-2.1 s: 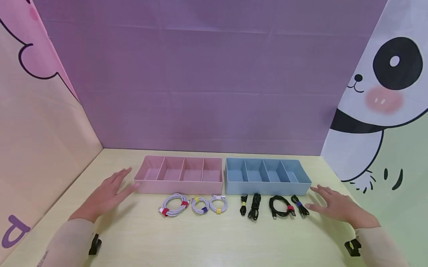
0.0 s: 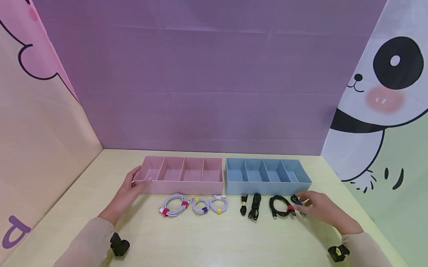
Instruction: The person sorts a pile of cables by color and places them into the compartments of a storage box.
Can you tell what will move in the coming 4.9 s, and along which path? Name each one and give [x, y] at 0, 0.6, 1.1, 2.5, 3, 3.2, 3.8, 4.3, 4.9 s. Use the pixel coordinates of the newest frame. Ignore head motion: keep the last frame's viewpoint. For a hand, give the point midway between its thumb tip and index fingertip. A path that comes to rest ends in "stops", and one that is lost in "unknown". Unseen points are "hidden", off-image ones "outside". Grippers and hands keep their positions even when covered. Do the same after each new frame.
small black cable with blue tie: [299, 205] [299, 204] [300, 204] [304, 187] [303, 179] [303, 178] [301, 171] [299, 168] [297, 167]
right hand: [286, 201] [288, 201] [291, 202] [294, 188] [294, 181] [294, 180] [292, 173] [290, 170] [287, 169]

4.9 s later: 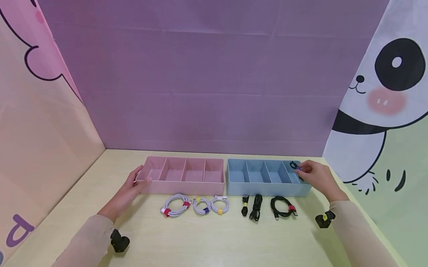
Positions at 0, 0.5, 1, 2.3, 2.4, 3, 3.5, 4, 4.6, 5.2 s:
right hand: [289, 170] [288, 169] [288, 170] [286, 181] [286, 182] [280, 188] [277, 197] [277, 199] [276, 200] [280, 201]

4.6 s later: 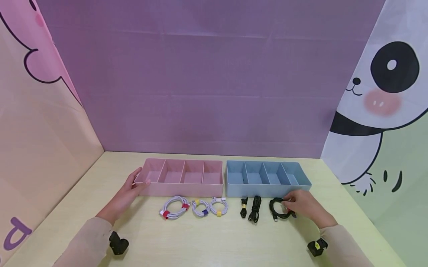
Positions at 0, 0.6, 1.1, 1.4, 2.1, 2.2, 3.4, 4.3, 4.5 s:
coiled black cable with red tie: [282, 208] [283, 209] [282, 206] [282, 202] [283, 198] [283, 196] [284, 178] [282, 171] [281, 171]
right hand: [275, 201] [279, 203] [279, 199] [278, 196] [280, 191] [280, 190] [283, 173] [282, 166] [282, 165]

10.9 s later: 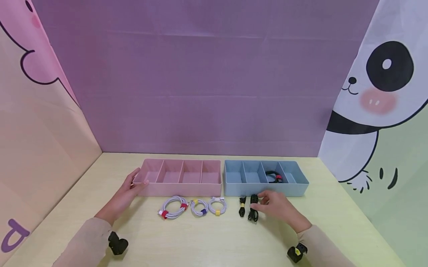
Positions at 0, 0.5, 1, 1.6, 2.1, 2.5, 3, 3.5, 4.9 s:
thick bundled black cable: [253, 208] [254, 207] [256, 207] [258, 207] [258, 205] [258, 203] [258, 199] [259, 194] [259, 177]
right hand: [247, 200] [245, 201] [247, 205] [248, 205] [249, 203] [249, 201] [249, 197] [250, 192] [251, 175]

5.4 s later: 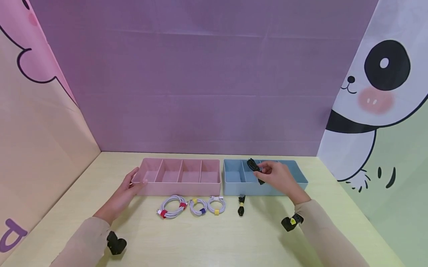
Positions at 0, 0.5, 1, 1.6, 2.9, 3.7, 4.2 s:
thick bundled black cable: [257, 171] [258, 168] [256, 169] [255, 168] [248, 177] stops
right hand: [249, 170] [250, 167] [248, 167] [248, 166] [246, 171] [244, 180] [241, 187]

